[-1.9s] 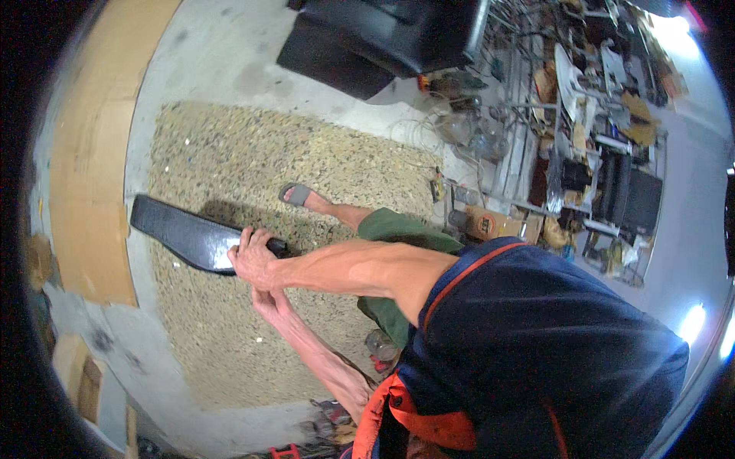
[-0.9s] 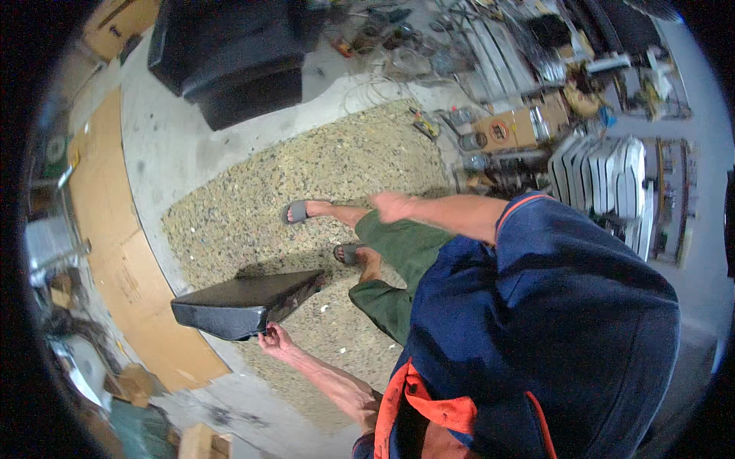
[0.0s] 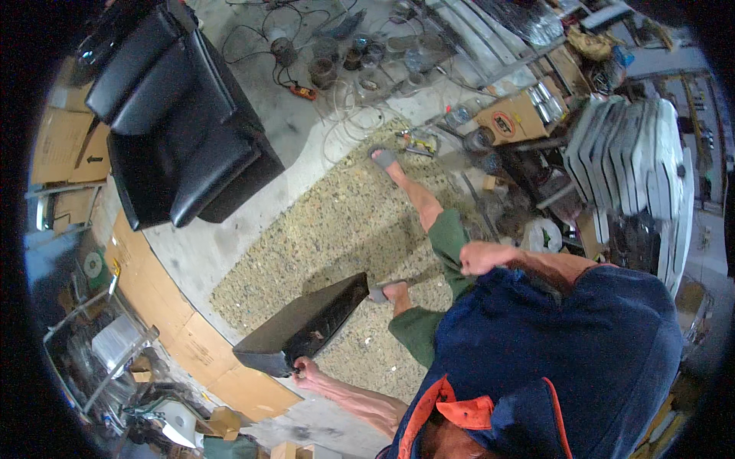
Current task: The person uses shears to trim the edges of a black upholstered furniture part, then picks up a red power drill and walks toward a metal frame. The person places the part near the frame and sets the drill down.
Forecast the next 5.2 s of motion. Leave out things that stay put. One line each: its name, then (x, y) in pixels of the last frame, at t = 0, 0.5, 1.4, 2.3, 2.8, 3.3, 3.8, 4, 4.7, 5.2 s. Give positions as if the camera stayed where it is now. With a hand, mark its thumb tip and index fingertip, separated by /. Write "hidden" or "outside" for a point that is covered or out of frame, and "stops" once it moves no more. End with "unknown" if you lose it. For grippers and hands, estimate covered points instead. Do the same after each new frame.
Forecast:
black upholstered furniture part: (299, 327) (318, 253) (323, 251) (316, 267) (307, 250) (322, 247) (326, 249) (327, 244) (329, 256) (320, 277)
left hand: (296, 374)/(296, 371) (341, 258)/(343, 257) (335, 269)/(337, 263) (350, 255)/(328, 273) (329, 231)/(312, 254) (341, 261)/(327, 278) (346, 257)/(336, 290) (351, 246)/(339, 277) (346, 261)/(356, 295) (352, 218)/(349, 257)
right hand: (464, 267)/(470, 261) (419, 187)/(421, 186) (417, 178)/(419, 181) (494, 158)/(504, 158) (461, 82)/(471, 85) (412, 15)/(410, 12) (404, 21)/(402, 21) (406, 26)/(405, 25) (438, 26)/(439, 26) (397, 108)/(394, 107)

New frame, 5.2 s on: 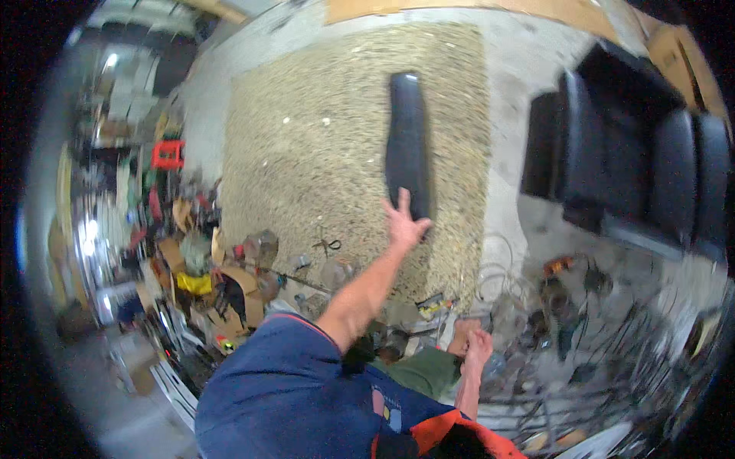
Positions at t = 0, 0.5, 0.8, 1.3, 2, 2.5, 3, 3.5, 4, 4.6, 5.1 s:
black upholstered furniture part: (408, 149) (409, 144) (406, 144) (409, 152) (407, 145) (351, 109) (343, 81) (340, 83) (272, 92) (216, 175) (237, 194)
left hand: (429, 222)/(401, 190) (430, 230)/(428, 204) (418, 221)/(418, 215) (383, 234)/(384, 235) (399, 216)/(401, 212) (388, 154)/(375, 127) (371, 92)/(348, 81) (368, 101)/(370, 102) (279, 79)/(278, 79) (217, 163)/(218, 163) (220, 190)/(220, 188)
right hand: (471, 336)/(475, 334) (408, 183)/(439, 170) (408, 191)/(443, 169) (420, 222)/(440, 199) (429, 226)/(450, 205) (357, 82)/(377, 73) (346, 53)/(364, 46) (333, 55)/(346, 48) (276, 35)/(287, 32) (227, 134)/(230, 136) (245, 154)/(247, 160)

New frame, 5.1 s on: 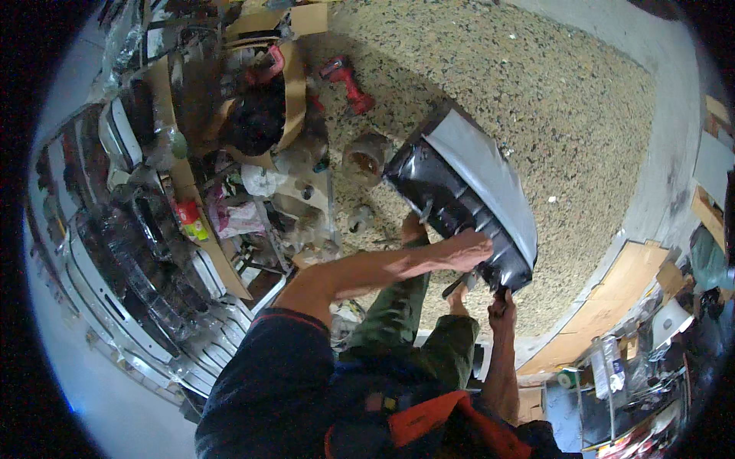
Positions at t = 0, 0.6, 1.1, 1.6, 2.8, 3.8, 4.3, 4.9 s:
black upholstered furniture part: (465, 195) (451, 207) (452, 215) (450, 217) (452, 199) (479, 196) (495, 198) (489, 205)
red cordless power drill: (347, 84) (347, 84) (347, 84) (353, 82) (347, 115) (313, 291) (327, 215) (408, 152)
left hand: (475, 259)/(479, 252) (364, 141)/(356, 132) (371, 118)/(354, 108) (374, 111)/(351, 105) (333, 100)/(349, 119) (293, 285)/(312, 286) (295, 206)/(324, 212) (369, 130)/(402, 150)
right hand: (510, 289)/(500, 293) (487, 305)/(481, 314) (487, 312)/(483, 321) (483, 317)/(480, 324) (457, 293)/(461, 289) (444, 225)/(448, 225) (458, 226)/(475, 210) (423, 149)/(423, 152)

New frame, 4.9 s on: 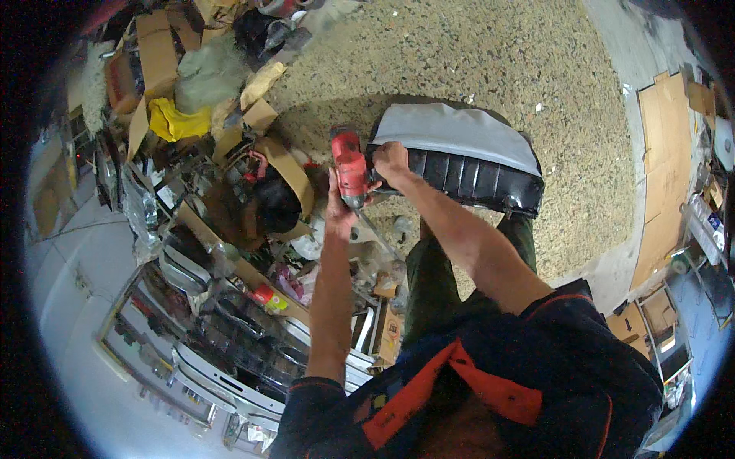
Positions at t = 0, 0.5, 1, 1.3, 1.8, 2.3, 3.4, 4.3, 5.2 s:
black upholstered furniture part: (457, 155) (456, 148) (454, 152) (468, 148) (520, 165) (575, 172) (594, 222) (647, 324) (571, 362)
red cordless power drill: (349, 166) (356, 176) (345, 225) (348, 280) (366, 277) (369, 276) hidden hidden (660, 304)
left hand: (326, 169)/(360, 164) (337, 181)/(367, 174) (328, 245)/(360, 224) (335, 296)/(361, 275) (350, 282)/(373, 280) (386, 283)/(389, 282) (605, 185)/(576, 185) (699, 200)/(688, 190) (658, 311)/(658, 298)
right hand: (377, 152)/(380, 154) (373, 138)/(382, 141) (368, 148)/(378, 146) (399, 145)/(409, 136) (548, 188)/(560, 183) (576, 205)/(581, 200) (583, 231)/(583, 228) (624, 346)/(623, 345) (567, 375)/(569, 375)

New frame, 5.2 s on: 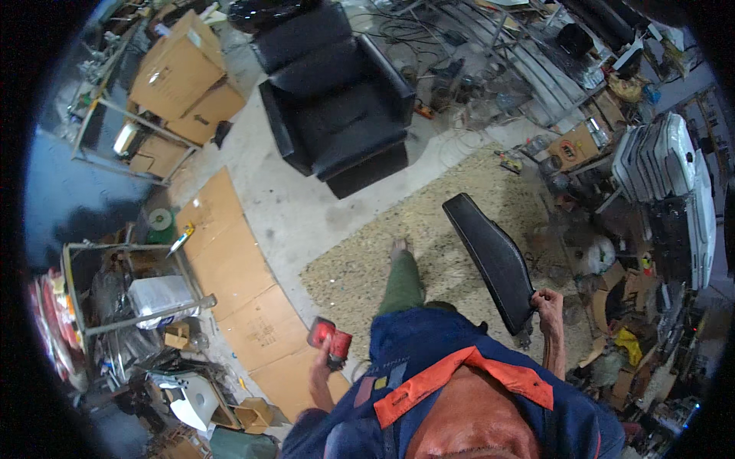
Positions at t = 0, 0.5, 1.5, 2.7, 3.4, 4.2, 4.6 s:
black upholstered furniture part: (494, 264) (531, 176) (493, 13) outside outside outside outside
red cordless power drill: (330, 341) (360, 165) (383, 2) outside outside outside outside
left hand: (328, 336)/(342, 345) (353, 169)/(359, 192) (379, 3)/(382, 16) outside outside outside outside
right hand: (535, 298)/(534, 300) (588, 218)/(589, 217) (533, 13)/(534, 15) outside outside outside outside

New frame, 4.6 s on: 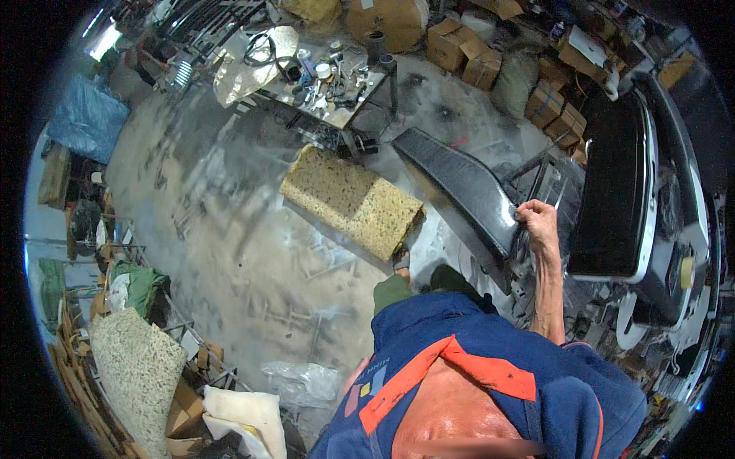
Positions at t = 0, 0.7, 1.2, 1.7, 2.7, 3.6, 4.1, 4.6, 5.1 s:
black upholstered furniture part: (462, 201) (493, 77) (487, 28) outside outside outside outside outside outside
red cordless power drill: (364, 338) (333, 118) (338, 17) outside (278, 2) (243, 17) (237, 16) (233, 30) (233, 27)
left hand: (351, 354)/(365, 363) (328, 109)/(340, 129) (340, 14)/(348, 27) outside/(346, 6) outside/(287, 4) (248, 9)/(249, 18) (242, 6)/(247, 14) (231, 24)/(239, 29) (230, 22)/(238, 25)
right hand: (520, 214)/(517, 212) (532, 91)/(531, 88) (529, 28)/(529, 27) outside outside outside outside outside outside

